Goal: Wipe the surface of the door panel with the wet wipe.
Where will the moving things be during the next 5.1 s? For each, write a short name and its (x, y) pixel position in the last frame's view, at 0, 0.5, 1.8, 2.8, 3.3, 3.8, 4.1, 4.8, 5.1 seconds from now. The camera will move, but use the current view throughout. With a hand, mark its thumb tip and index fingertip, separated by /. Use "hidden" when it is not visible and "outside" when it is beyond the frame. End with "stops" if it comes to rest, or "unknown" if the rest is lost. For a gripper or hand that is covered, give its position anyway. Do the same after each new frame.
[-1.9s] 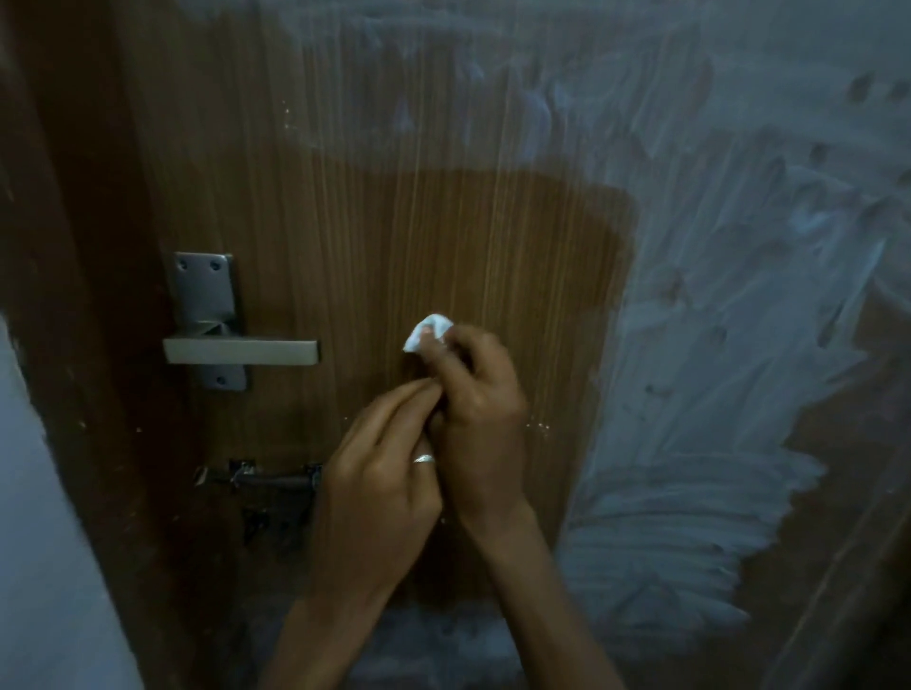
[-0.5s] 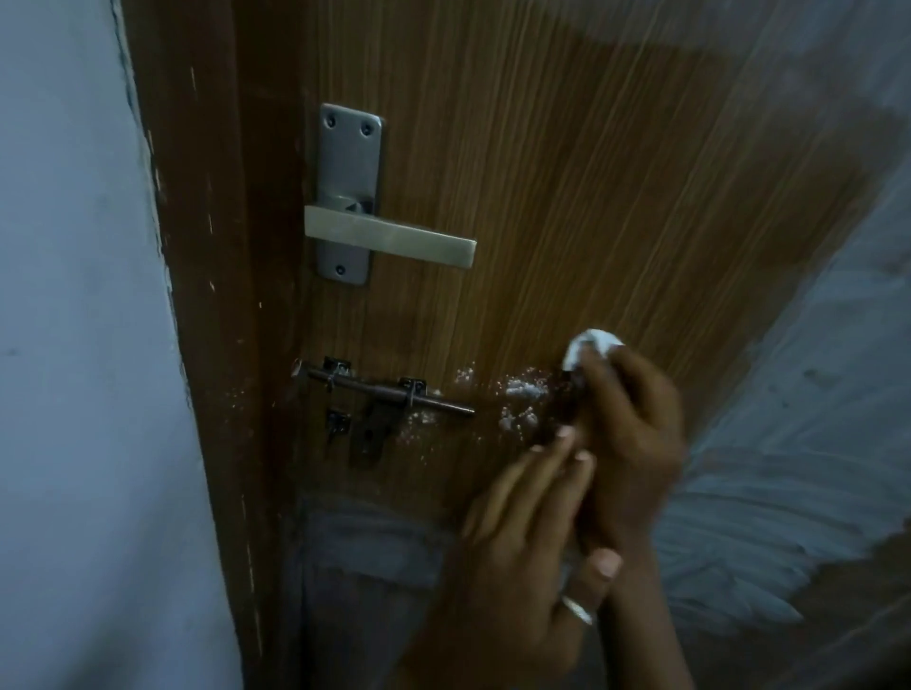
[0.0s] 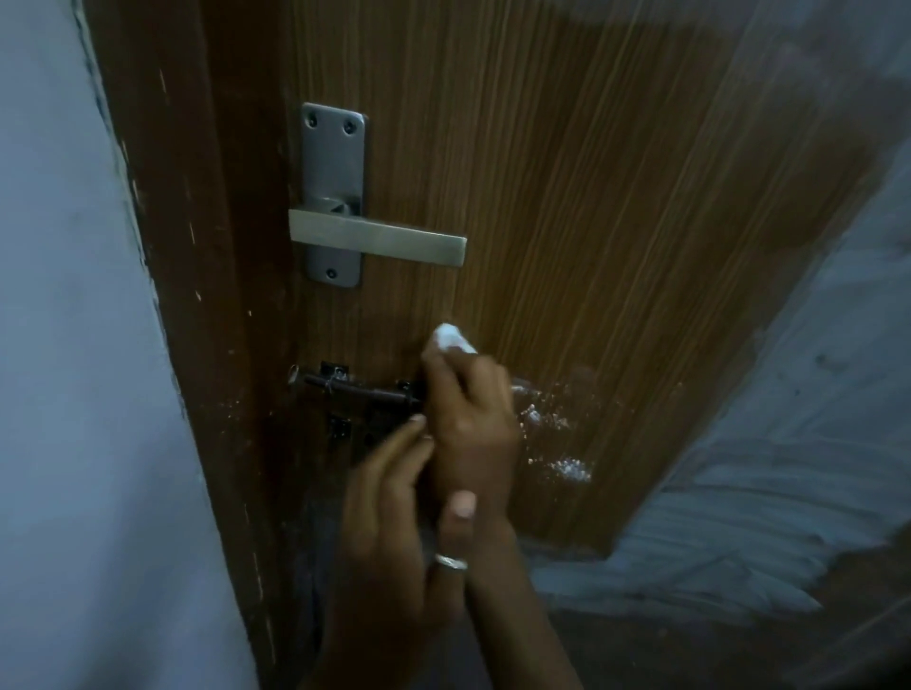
white wet wipe: (621, 357) (651, 376) (427, 345) (452, 385) (436, 387) (438, 390) (431, 397) stops

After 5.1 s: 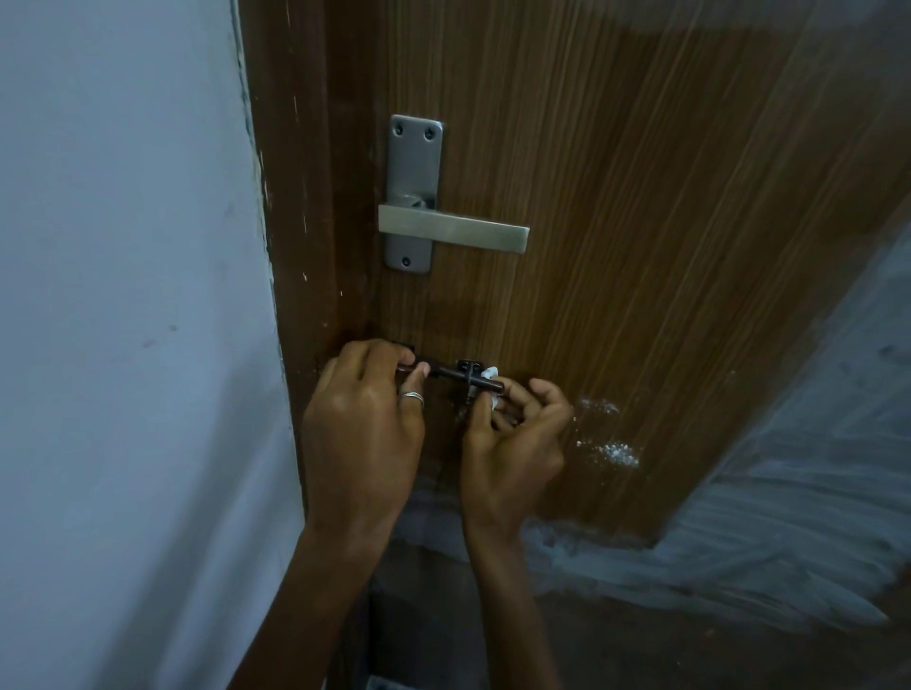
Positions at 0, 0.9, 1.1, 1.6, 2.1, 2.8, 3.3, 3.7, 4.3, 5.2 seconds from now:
white wet wipe: (491, 380) (470, 408) (490, 404) (456, 399) (570, 402) (566, 407) (571, 406) (662, 439) (663, 465) (644, 445)
dark metal sliding bolt with hasp: (437, 371) (433, 369) (431, 368) (423, 384) (435, 382) stops
left hand: (415, 370)/(406, 361) (416, 374)/(402, 364) (416, 378)/(402, 369) (412, 425)/(399, 402) (432, 438)/(415, 413) (454, 434)/(424, 406) (546, 414)/(530, 386) (559, 421)/(559, 383) (570, 463)/(574, 432) (591, 460)/(595, 434)
right hand: (488, 395)/(531, 380) (470, 417)/(494, 418) (484, 417)/(508, 417) (464, 413)/(479, 415) (575, 420)/(580, 408) (575, 422)/(573, 409) (583, 438)/(581, 412) (660, 465)/(662, 440) (663, 488)/(663, 471) (646, 465)/(646, 448)

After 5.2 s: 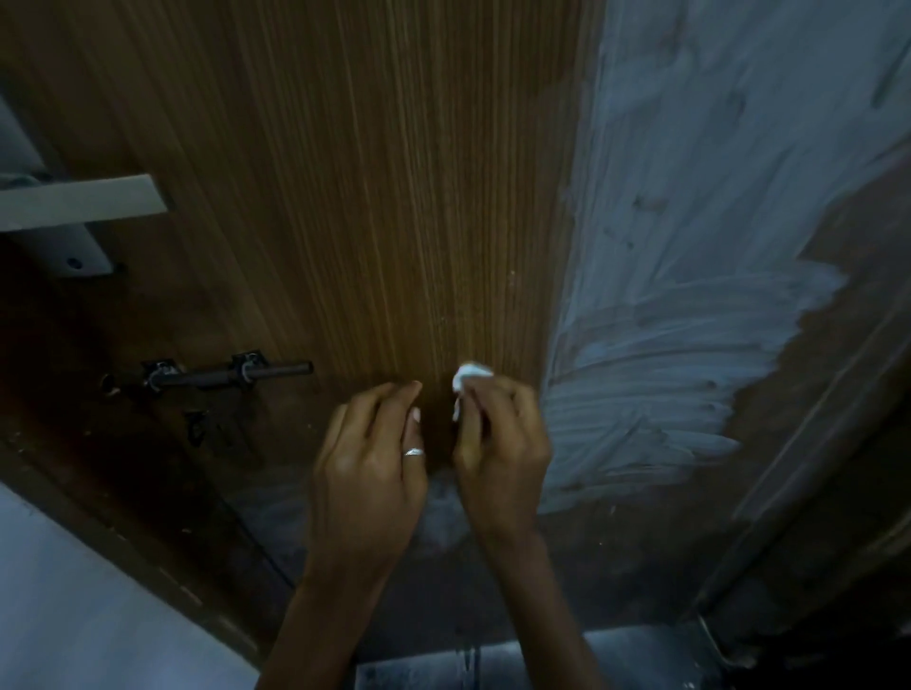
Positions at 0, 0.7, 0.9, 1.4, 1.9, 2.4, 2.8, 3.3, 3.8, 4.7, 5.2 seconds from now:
white wet wipe: (470, 376) (510, 344) (503, 249) (496, 246) (466, 404) (256, 442) (290, 426) (285, 425) (281, 425) (261, 473) (226, 434)
dark metal sliding bolt with hasp: (216, 393) (216, 393) (216, 393) (216, 393) (216, 393) (216, 393) (218, 383) (155, 366) (188, 340) (206, 352) (206, 352)
left hand: (409, 414)/(409, 385) (486, 407)/(498, 347) (483, 328)/(492, 260) (488, 305)/(490, 240) (453, 454)/(456, 413) (198, 476)/(185, 452) (243, 419)/(196, 401) (162, 369)/(104, 326) (166, 361)/(142, 325) (182, 519)/(190, 503) (180, 518)/(184, 498)
right hand: (479, 395)/(471, 379) (507, 368)/(495, 352) (507, 279)/(497, 264) (512, 282)/(500, 266) (476, 425)/(466, 412) (256, 468)/(249, 455) (301, 445)/(295, 429) (290, 453)/(279, 440) (285, 448)/(279, 435) (281, 497)/(261, 476) (233, 460)/(233, 445)

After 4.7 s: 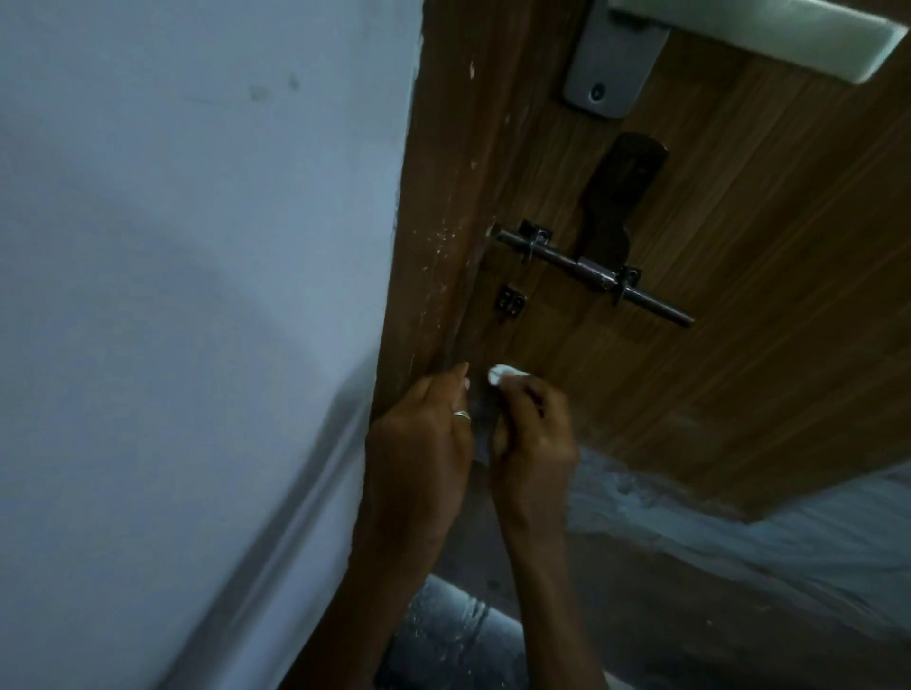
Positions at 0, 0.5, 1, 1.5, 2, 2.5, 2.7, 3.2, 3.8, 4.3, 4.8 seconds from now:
white wet wipe: (504, 374) (506, 323) (534, 367) (560, 409) (506, 387) (660, 458) (596, 420) (767, 437) (614, 349) (529, 325) (531, 311)
right hand: (510, 406)/(504, 377) (503, 351)/(503, 336) unknown

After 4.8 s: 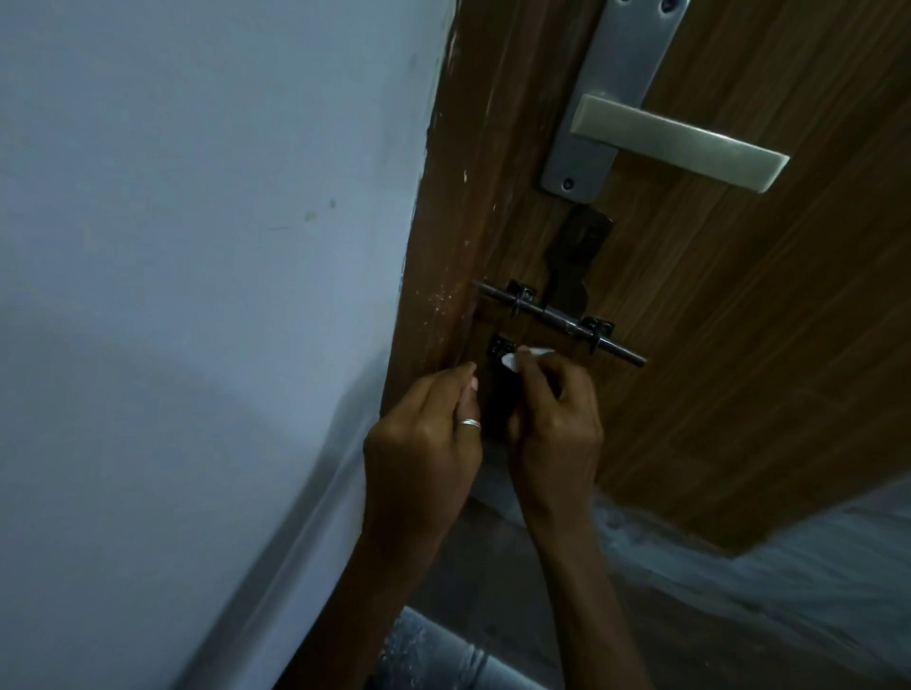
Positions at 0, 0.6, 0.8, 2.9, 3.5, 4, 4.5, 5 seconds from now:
white wet wipe: (521, 357) (531, 282) (533, 335) hidden hidden (549, 312) (560, 311) (555, 334)
left hand: (467, 390)/(465, 368) (518, 271)/(512, 246) (506, 281)/(509, 252) (496, 318)/(500, 282) (489, 323)/(491, 284) (494, 316)/(499, 282) (553, 291)/(583, 246) (534, 288)/(573, 240)
right hand: (522, 391)/(529, 352) (519, 319)/(539, 281) (533, 369)/(538, 338) unknown

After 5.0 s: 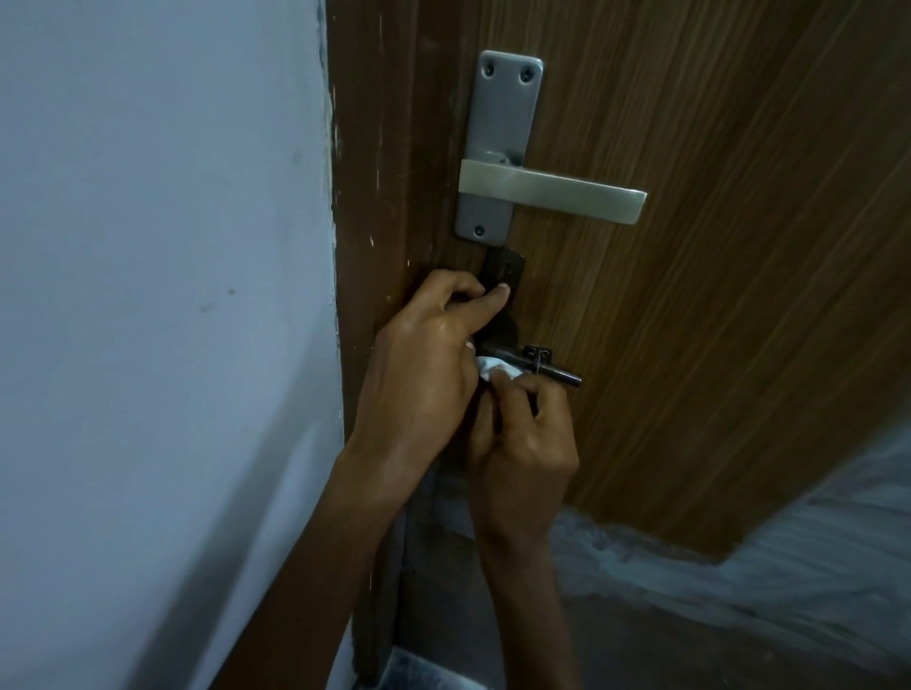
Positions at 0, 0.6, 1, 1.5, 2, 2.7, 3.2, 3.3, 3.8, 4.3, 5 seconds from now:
white wet wipe: (497, 367) (500, 383) (518, 389) (518, 387) (518, 385) (616, 391) (471, 338) (473, 340) (479, 345) (474, 293) (452, 215)
dark metal sliding bolt with hasp: (500, 324) (509, 318) (515, 298) (525, 305) (502, 305) (448, 341) stops
left hand: (465, 328)/(495, 280) (515, 299)/(498, 260) (533, 299)/(499, 252) (540, 309)/(514, 265) (522, 303)/(490, 264) (495, 404)/(472, 377) (472, 430)/(462, 392) (476, 437)/(457, 388) (485, 435)/(467, 420) (482, 446)/(469, 431) (482, 369)/(461, 349)
right hand: (501, 385)/(503, 367) (492, 389)/(488, 375) (514, 398)/(504, 375) (486, 384)/(477, 358) (511, 388)/(505, 367) (635, 400)/(641, 374) (471, 375)/(464, 333) (461, 370)/(457, 342) (475, 385)/(477, 358) (487, 336)/(479, 298) (476, 262)/(468, 220)

